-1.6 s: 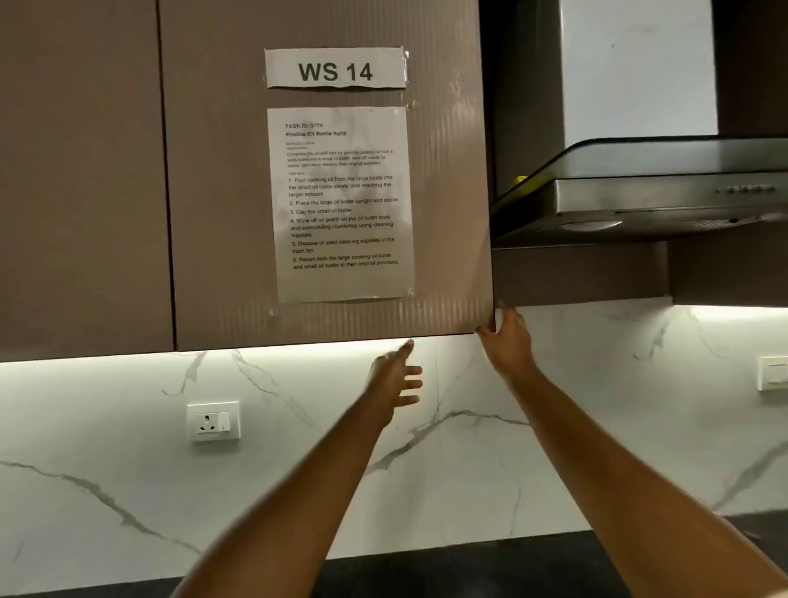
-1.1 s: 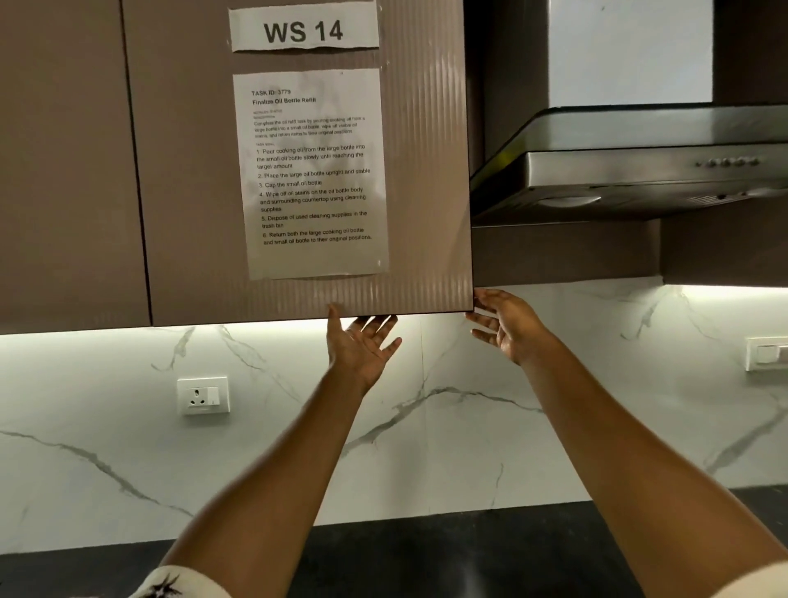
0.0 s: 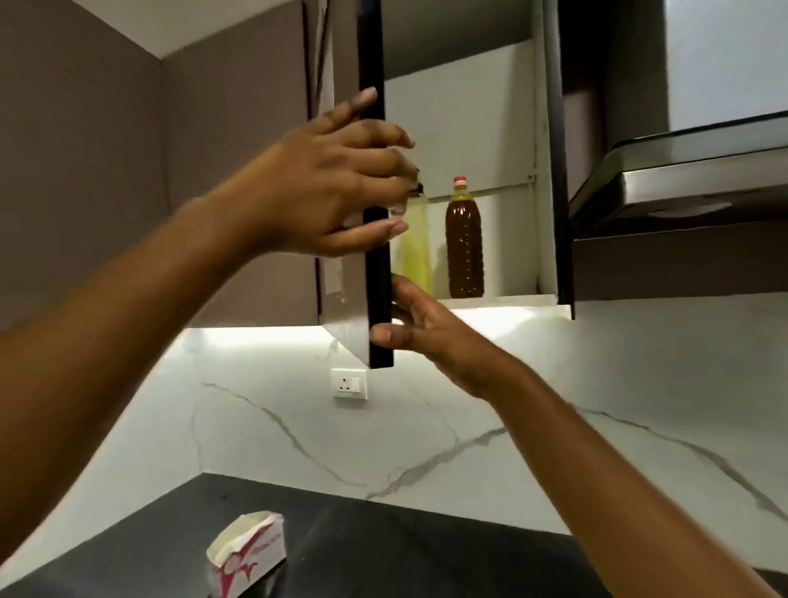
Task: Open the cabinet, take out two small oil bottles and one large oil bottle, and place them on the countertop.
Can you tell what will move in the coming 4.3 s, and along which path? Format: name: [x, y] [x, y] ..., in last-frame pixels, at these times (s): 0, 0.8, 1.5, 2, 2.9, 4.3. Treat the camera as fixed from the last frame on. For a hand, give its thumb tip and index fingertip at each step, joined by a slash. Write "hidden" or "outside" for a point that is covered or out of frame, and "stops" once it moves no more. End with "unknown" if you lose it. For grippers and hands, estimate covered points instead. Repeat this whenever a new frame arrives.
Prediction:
brown cabinet door with paper labels: [353, 160] [195, 151] [162, 160] [270, 235] stops
small yellow square oil bottle: hidden [359, 251] [359, 251] [359, 251] [359, 251] [352, 526]
black spout cap: hidden [362, 197] [362, 197] [362, 197] [361, 192] [357, 462]
left hand: [404, 218]/[392, 200] [109, 260]/[153, 210] [168, 249]/[150, 209] [367, 265]/[360, 256] [364, 265]/[364, 262] [344, 560]/[343, 522]
right hand: [362, 329]/[363, 270] [135, 308]/[188, 247] [208, 295]/[220, 255] [376, 275]/[386, 264] [369, 280]/[388, 266] [348, 576]/[360, 541]

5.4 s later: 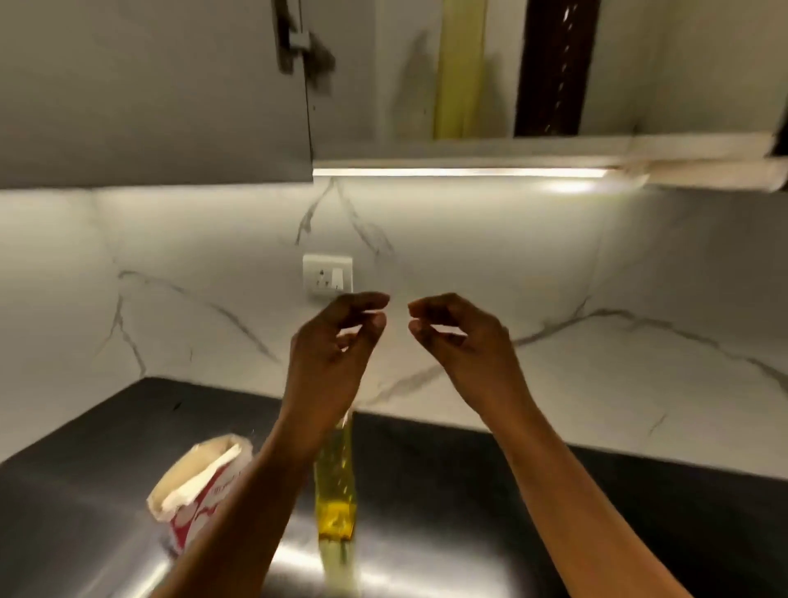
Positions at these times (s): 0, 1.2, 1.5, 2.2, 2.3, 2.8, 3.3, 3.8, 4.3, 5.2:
small yellow square oil bottle: [461, 68] [458, 44] outside [447, 355] [440, 412] [413, 475] [404, 473] [411, 478] stops
large oil bottle with red cap: [557, 64] [557, 64] [557, 64] [557, 64] [557, 64] [557, 64] [557, 64] [557, 64] [557, 64] [566, 22]
left hand: [379, 317]/[390, 297] [457, 63]/[443, 66] [455, 37]/[441, 30] [440, 418]/[421, 364] [425, 470]/[415, 420] [405, 513]/[394, 467] [401, 519]/[384, 469] [475, 390]/[481, 372] [583, 10]/outside [578, 18]/[547, 50]
right hand: [410, 323]/[408, 309] [447, 92]/[462, 95] [452, 77]/[467, 72] [439, 442]/[454, 390] [432, 492]/[442, 441] [407, 531]/[417, 487] [403, 529]/[426, 469] [500, 392]/[502, 376] [620, 25]/[639, 3] [546, 63]/[556, 55]

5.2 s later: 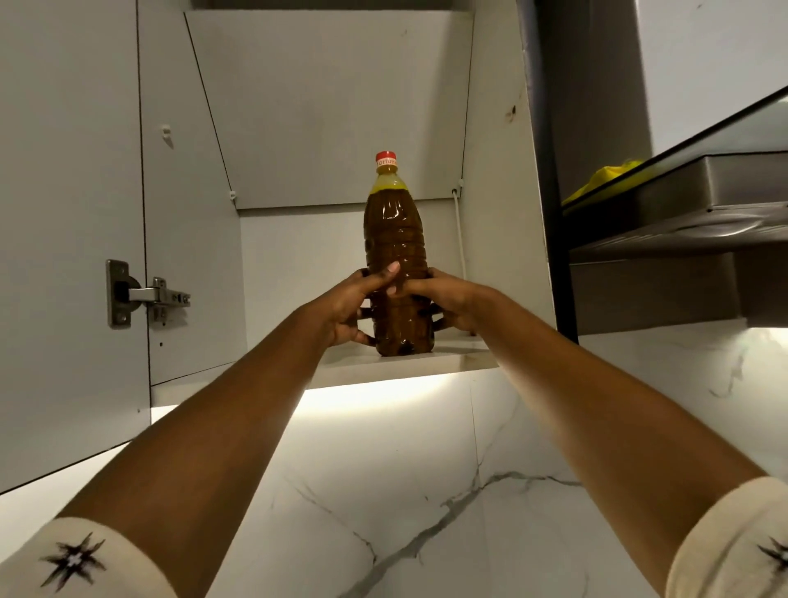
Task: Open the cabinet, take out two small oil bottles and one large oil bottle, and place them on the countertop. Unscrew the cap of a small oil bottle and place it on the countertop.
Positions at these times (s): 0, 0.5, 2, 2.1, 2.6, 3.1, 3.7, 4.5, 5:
brown cabinet door with paper labels: [71, 228] [71, 228] [71, 228] [71, 228] [71, 228] [71, 228] [71, 228] hidden [390, 63]
large oil bottle with red cap: [396, 261] [412, 243] outside outside outside outside stops
left hand: [403, 266]/[388, 275] [428, 254]/[403, 264] outside outside outside outside unknown
right hand: [387, 292]/[395, 283] [406, 289]/[406, 268] outside outside outside outside unknown

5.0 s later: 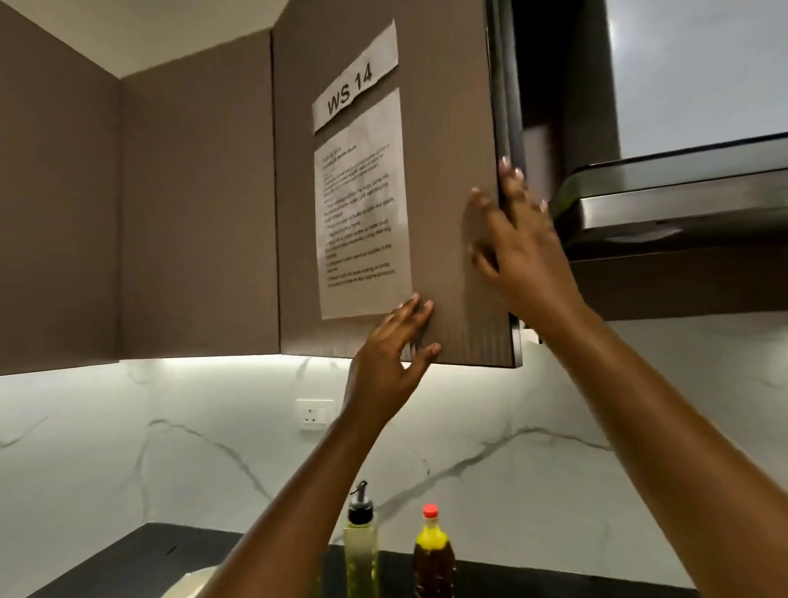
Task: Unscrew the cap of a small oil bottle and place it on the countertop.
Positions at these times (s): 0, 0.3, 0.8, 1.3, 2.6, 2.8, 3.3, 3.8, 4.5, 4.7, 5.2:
brown cabinet door with paper labels: [388, 179] [399, 179] [396, 204] [395, 221] hidden hidden hidden hidden hidden hidden hidden
small yellow square oil bottle: [304, 581] [304, 581] [304, 581] [304, 581] [304, 581] [304, 581] [304, 581] [304, 581] outside outside outside
black spout cap: [303, 509] [303, 509] [303, 509] [303, 509] [303, 509] [303, 509] [303, 509] [303, 509] [304, 528] [302, 533] [303, 539]
left hand: [438, 343]/[427, 298] [458, 340]/[451, 304] [466, 352]/[461, 317] [465, 350]/[463, 319] outside outside outside outside/[281, 559] outside outside outside
right hand: [473, 244]/[480, 177] [485, 309]/[492, 259] [482, 330]/[494, 282] [483, 329]/[492, 285] outside outside outside [294, 558]/[314, 523] [277, 540]/[296, 525] [280, 547]/[291, 534] [307, 554]/[307, 532]

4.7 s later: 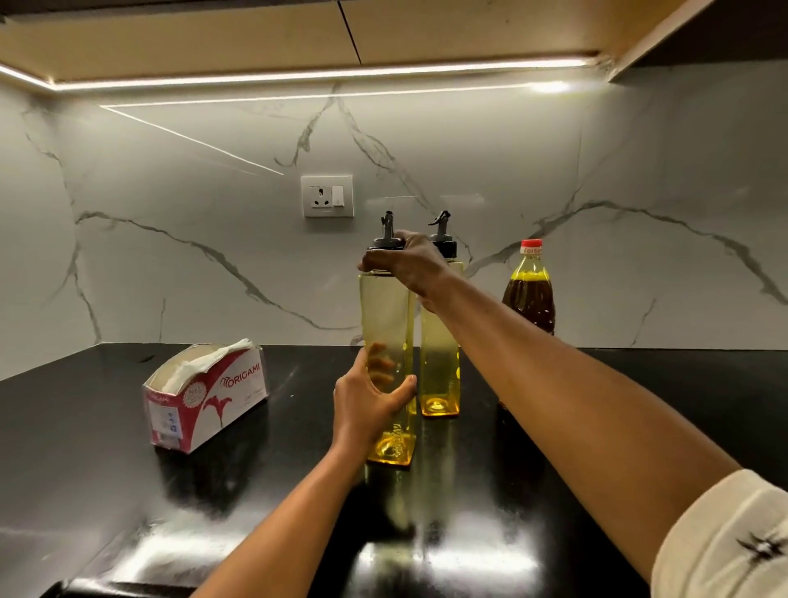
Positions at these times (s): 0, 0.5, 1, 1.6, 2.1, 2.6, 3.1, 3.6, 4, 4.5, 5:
right hand: [357, 261]/[370, 248] [401, 264]/[389, 249] [391, 264]/[383, 213] [396, 253]/[379, 209] [384, 261]/[376, 219] [387, 266]/[380, 237] [380, 263]/[384, 235] [382, 256]/[382, 224] [368, 262]/[392, 252] [363, 234]/[385, 230] [350, 235]/[385, 208]

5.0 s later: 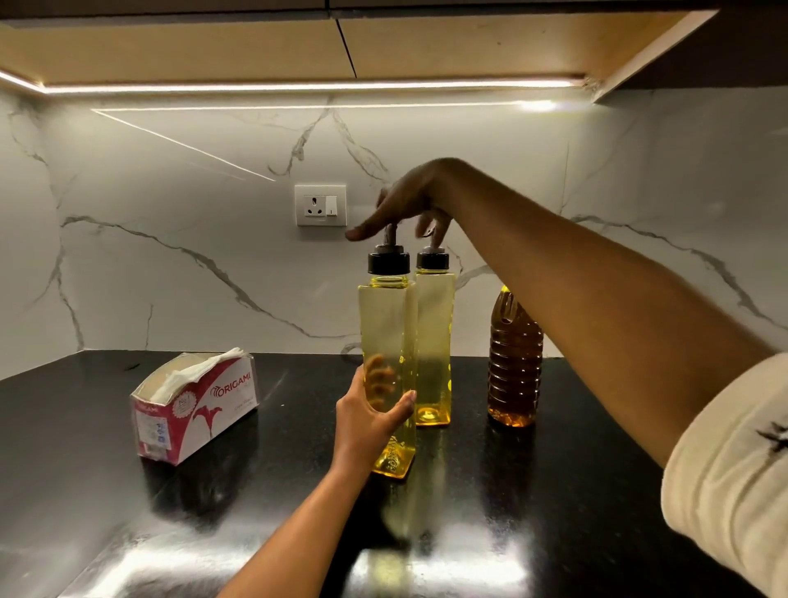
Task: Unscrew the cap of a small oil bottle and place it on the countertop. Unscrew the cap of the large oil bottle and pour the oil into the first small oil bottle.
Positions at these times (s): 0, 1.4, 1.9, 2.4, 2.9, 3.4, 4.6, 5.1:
small yellow square oil bottle: [389, 377] [389, 376] [388, 373] [380, 362] [369, 358] [363, 351] [369, 370] [381, 382]
large oil bottle with red cap: [515, 349] [515, 349] [515, 349] [515, 349] [515, 349] [515, 349] [507, 372] [516, 385]
black spout cap: [388, 258] [388, 257] [430, 255] [539, 431] [546, 448] stops
left hand: [418, 394]/[386, 358] [416, 394]/[382, 358] [419, 397]/[380, 358] [418, 401]/[367, 359] [409, 399]/[354, 355] [398, 399]/[348, 354] [408, 423]/[356, 380] [429, 410]/[367, 354]
right hand: [346, 248]/[379, 220] [360, 270]/[384, 257] [432, 271]/[423, 252] [531, 453]/[520, 417] [481, 392]/[493, 361] [411, 382]/[449, 343] [470, 338]/[523, 308] [505, 283]/[538, 275]

